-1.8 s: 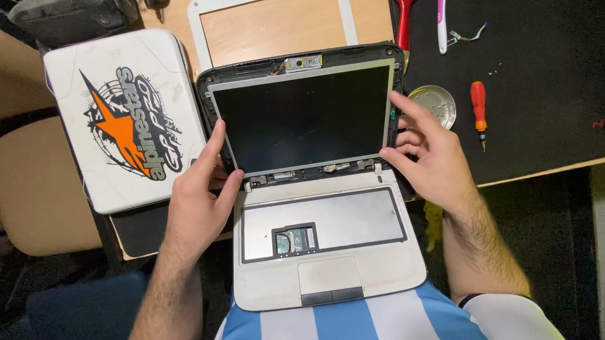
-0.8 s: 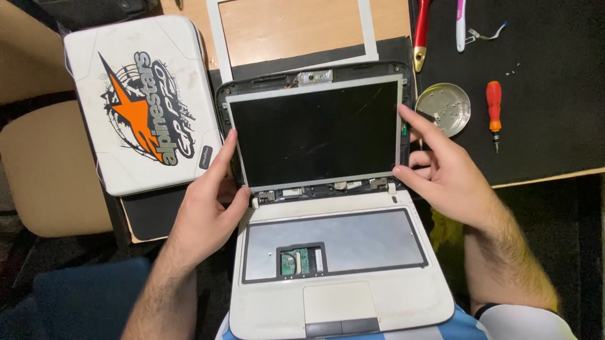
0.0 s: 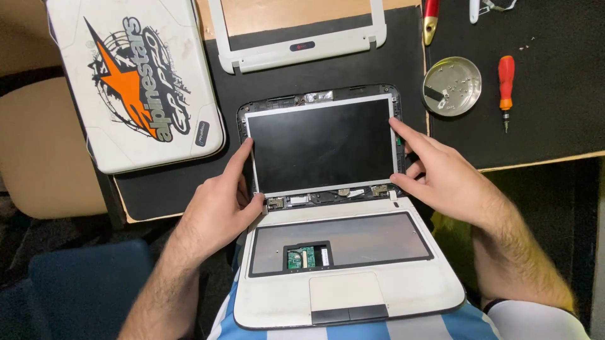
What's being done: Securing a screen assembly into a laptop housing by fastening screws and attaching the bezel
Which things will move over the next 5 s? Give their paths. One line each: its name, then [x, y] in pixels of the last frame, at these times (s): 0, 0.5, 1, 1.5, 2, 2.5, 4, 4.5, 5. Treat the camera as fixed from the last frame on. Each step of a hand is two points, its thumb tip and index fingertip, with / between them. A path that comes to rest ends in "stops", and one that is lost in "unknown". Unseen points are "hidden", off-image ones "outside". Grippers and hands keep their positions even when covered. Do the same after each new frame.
red and orange screwdriver: [506, 89] [506, 89] [506, 89] [506, 89] [506, 89] [506, 89] [503, 67] [563, 75] [570, 58]
left hand: [259, 198]/[251, 139] [295, 188]/[298, 162] [328, 182]/[344, 154] [332, 184]/[346, 150] [336, 189]/[350, 145] [292, 187]/[294, 161] [327, 196]/[364, 125] [373, 166]/[379, 118] [376, 172]/[386, 116]
right hand: [395, 179]/[390, 121] [395, 182]/[389, 123] [393, 180]/[386, 121] [393, 180]/[386, 122] [392, 180]/[386, 121] [389, 180]/[387, 121] [477, 90]/[480, 81] [565, 74]/[568, 68] [550, 55]/[585, 49]

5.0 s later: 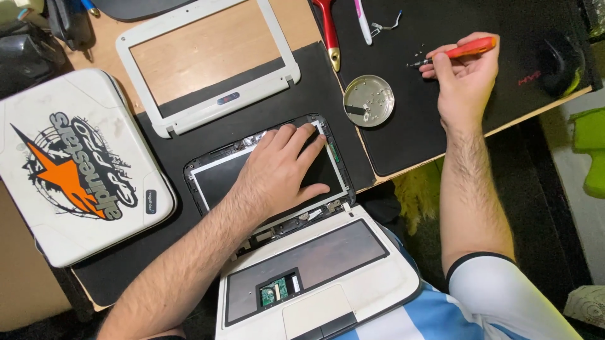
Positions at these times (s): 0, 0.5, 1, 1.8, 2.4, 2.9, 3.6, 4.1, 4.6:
red and orange screwdriver: [459, 51] [453, 73] [369, 121] [365, 100] [363, 102] [364, 104] [363, 105] [335, 112] [332, 109]
tiny silver screw: [408, 65] [399, 89] [327, 136] [324, 121] [324, 122] [324, 122] [323, 122] hidden hidden
left hand: [328, 189]/[321, 137] [328, 179]/[316, 137] [321, 173]/[312, 140] [318, 154]/[310, 138] stops
right hand: [440, 54]/[462, 44] [432, 75]/[455, 63] [352, 123]/[376, 107] [349, 104]/[375, 79] [348, 105]/[370, 80] [348, 106]/[371, 82] [346, 109]/[370, 85] [327, 116]/[318, 85] [321, 112]/[338, 98]

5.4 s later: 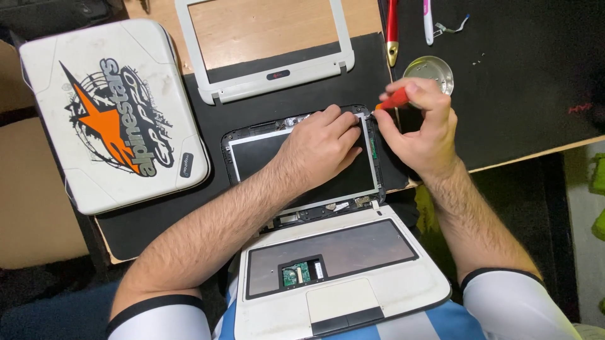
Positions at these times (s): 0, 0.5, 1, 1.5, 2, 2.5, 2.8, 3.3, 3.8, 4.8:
red and orange screwdriver: [394, 100] [393, 104] [387, 107] [562, 60] [535, 55] [390, 106] [306, 129] [304, 127] [305, 132] [298, 156]
tiny silver screw: hidden hidden hidden hidden [483, 66] [343, 148] [282, 176] [281, 172] [278, 173] [273, 178]
left hand: [354, 148]/[351, 134] [354, 149]/[350, 135] [355, 149]/[350, 136] [307, 187]/[301, 174] [263, 228]/[258, 221] [259, 220]/[254, 215] [279, 186]/[269, 174] [274, 178]/[269, 175] stops
right hand: [377, 104]/[405, 89] [374, 106]/[403, 93] [374, 109]/[397, 97] [540, 60]/outside [511, 61]/[574, 45] [369, 119]/[416, 81] [297, 145]/[320, 97] [294, 147]/[318, 100] [293, 152]/[320, 109] [286, 172]/[315, 143]

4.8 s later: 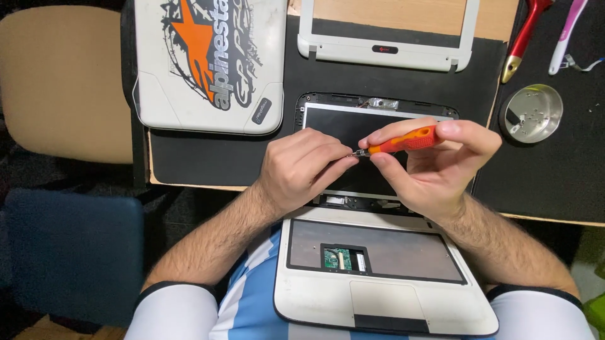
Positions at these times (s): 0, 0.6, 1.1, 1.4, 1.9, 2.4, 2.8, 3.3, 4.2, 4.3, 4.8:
red and orange screwdriver: [404, 142] [378, 148] [309, 167] [306, 169] [300, 176] [301, 173] [301, 175] [300, 175] [288, 199] [292, 196] [285, 193]
tiny silver screw: [349, 155] [334, 167] [291, 185] hidden hidden hidden hidden hidden hidden hidden hidden
left hand: [356, 157]/[348, 155] [284, 151]/[285, 151] [282, 191]/[284, 192] [281, 195]/[286, 190] [280, 195]/[286, 189] [280, 194]/[287, 189] [282, 194]/[287, 189] [282, 194]/[287, 189] [284, 200]/[271, 199] stops
right hand: [374, 154]/[441, 135] [360, 161]/[412, 135] [305, 182]/[316, 150] [302, 182]/[310, 154] [298, 184]/[304, 167] [299, 182]/[306, 164] [300, 184]/[304, 167] [300, 184]/[304, 165] [291, 206]/[278, 207] [295, 203]/[282, 202] [285, 205]/[275, 205]

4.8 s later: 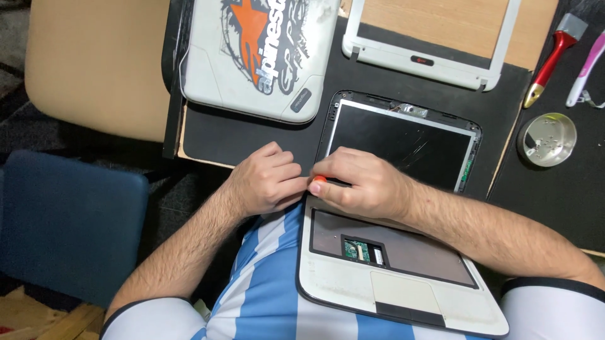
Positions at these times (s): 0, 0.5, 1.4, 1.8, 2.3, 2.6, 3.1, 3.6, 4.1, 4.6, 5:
red and orange screwdriver: [320, 179] [320, 180] [327, 180] [326, 183] [327, 183] [328, 186] [519, 153] outside outside [521, 196] [495, 194]
tiny silver screw: hidden hidden hidden hidden hidden hidden hidden hidden outside [465, 212] [450, 209]
left hand: [311, 190]/[298, 187] [309, 186]/[298, 186] [307, 183]/[311, 182] [304, 183]/[313, 183] [304, 181]/[307, 184] [310, 182]/[307, 183] [331, 167]/[346, 169] [378, 165]/[385, 146] [395, 182]/[404, 163] [449, 206]/[446, 202] [451, 206]/[443, 202]
right hand: [316, 192]/[310, 189] [317, 186]/[311, 186] [321, 184]/[320, 185] [322, 189]/[322, 188] [321, 189]/[318, 192] [326, 194]/[321, 189] [492, 157]/[537, 134] outside outside [511, 196]/[560, 180] [480, 193]/[525, 177]

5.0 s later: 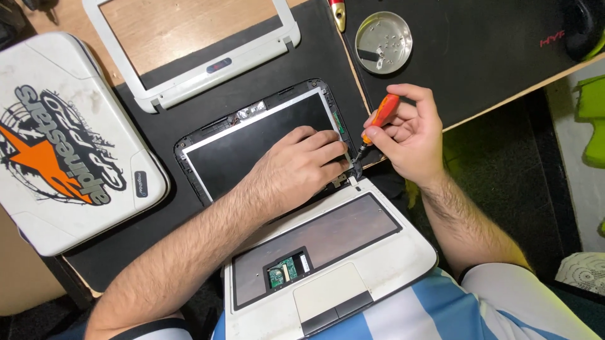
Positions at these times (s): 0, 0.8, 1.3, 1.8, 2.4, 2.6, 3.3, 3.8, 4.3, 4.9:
red and orange screwdriver: [379, 120] [377, 120] [381, 124] [369, 163] [374, 162] [368, 164] [370, 167] [373, 158] [369, 167] [474, 66]
left hand: [342, 165]/[336, 165] [342, 167]/[348, 165] [342, 167]/[348, 167] [339, 168]/[345, 167] [339, 169]/[344, 167] [338, 169]/[343, 167] [337, 170]/[342, 167] [338, 170]/[343, 168] [335, 171]/[343, 168] [297, 183]/[311, 154]
right hand: [367, 129]/[391, 88] [365, 130]/[388, 89] [367, 135]/[396, 97] [359, 168]/[374, 164] [361, 163]/[379, 159] [356, 166]/[370, 163] [359, 168]/[372, 166] [363, 165]/[378, 155] [356, 171]/[371, 168] [454, 62]/[518, 40]

